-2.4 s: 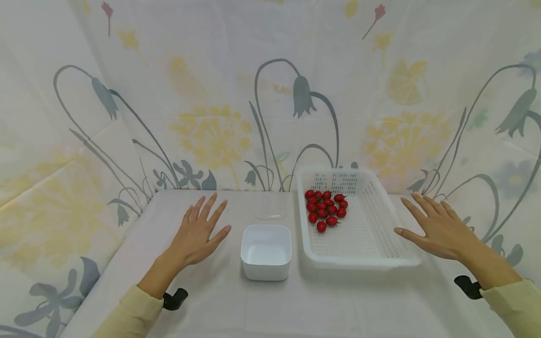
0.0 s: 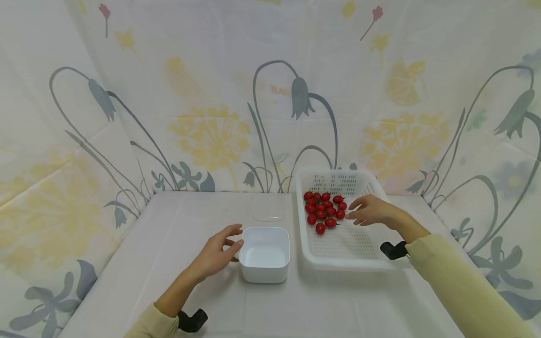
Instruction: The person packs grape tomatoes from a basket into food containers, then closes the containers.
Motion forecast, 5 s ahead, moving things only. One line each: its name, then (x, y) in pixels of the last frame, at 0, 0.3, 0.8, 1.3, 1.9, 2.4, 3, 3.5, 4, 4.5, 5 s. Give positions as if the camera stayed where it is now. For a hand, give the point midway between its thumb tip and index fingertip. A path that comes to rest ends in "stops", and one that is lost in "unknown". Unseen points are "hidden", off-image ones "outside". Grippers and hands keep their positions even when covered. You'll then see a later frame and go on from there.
red grape tomato: (320, 228) (320, 228) (320, 228) (321, 230) (316, 231) (314, 227) (317, 223) (309, 217) (290, 222) (268, 237) (259, 245)
right hand: (349, 214) (340, 218) (326, 225) (320, 229) (315, 230) (315, 224) (318, 220) (311, 215) (293, 220) (269, 234) (260, 243)

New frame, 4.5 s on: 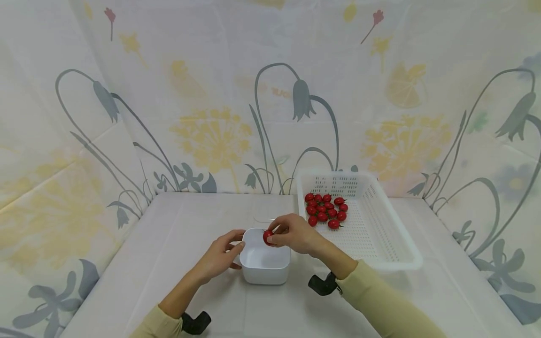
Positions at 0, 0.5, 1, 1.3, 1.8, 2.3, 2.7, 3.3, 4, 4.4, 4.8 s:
red grape tomato: (269, 238) (259, 246) (253, 251) stops
right hand: (270, 235) (261, 244) (256, 250) (256, 253) (255, 253) (257, 246) (271, 242) (295, 236) (333, 215) (344, 215) (345, 219)

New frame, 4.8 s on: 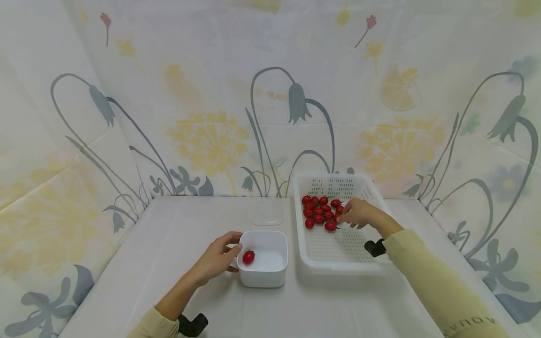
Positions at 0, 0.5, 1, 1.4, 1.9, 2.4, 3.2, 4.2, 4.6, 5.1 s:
red grape tomato: (330, 225) (330, 225) (327, 227) (326, 229) (320, 225) (313, 224) (309, 224) (298, 232) (282, 240) (264, 251)
right hand: (342, 221) (336, 226) (329, 226) (324, 228) (319, 223) (313, 222) (310, 223) (298, 232) (284, 241) (264, 252)

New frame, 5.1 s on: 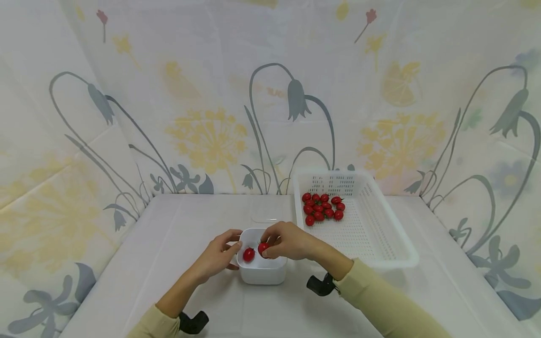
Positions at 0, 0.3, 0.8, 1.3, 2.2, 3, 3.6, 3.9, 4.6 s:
red grape tomato: (264, 249) (256, 252) (251, 261) stops
right hand: (264, 250) (257, 253) (252, 258) (249, 262) (261, 256) (303, 232) (336, 206) (341, 203) (342, 211)

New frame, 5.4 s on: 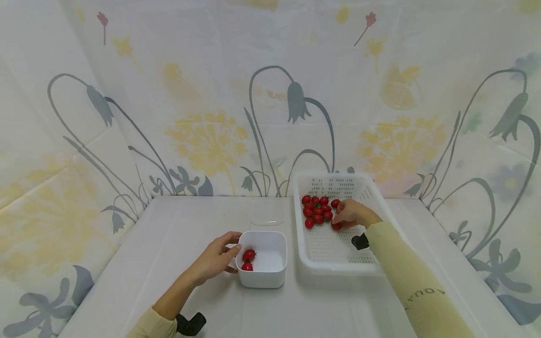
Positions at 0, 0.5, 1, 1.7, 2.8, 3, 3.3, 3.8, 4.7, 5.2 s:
red grape tomato: (336, 225) (336, 222) (330, 227) (314, 233) (294, 241) (285, 242) (274, 248) (263, 256) (258, 265) (257, 265)
right hand: (336, 220) (335, 217) (328, 223) (313, 229) (292, 236) (284, 238) (272, 243) (262, 252) (256, 264) (261, 251)

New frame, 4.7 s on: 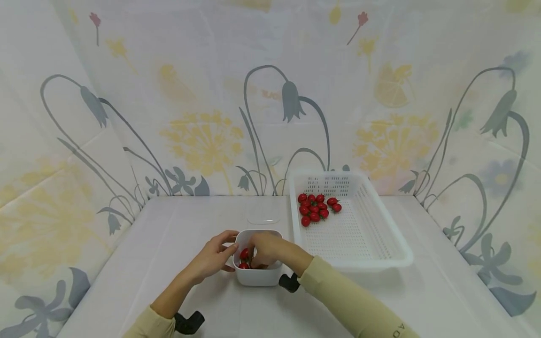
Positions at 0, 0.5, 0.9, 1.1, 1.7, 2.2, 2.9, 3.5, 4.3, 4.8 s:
red grape tomato: (336, 207) (336, 207) (336, 207) (336, 207) (336, 207) (336, 207) (336, 207) (334, 211) (335, 216) (332, 219)
right hand: (253, 263) (258, 249) (273, 244) (280, 243) (311, 226) (333, 207) (343, 202) (334, 210) (334, 213) (331, 215)

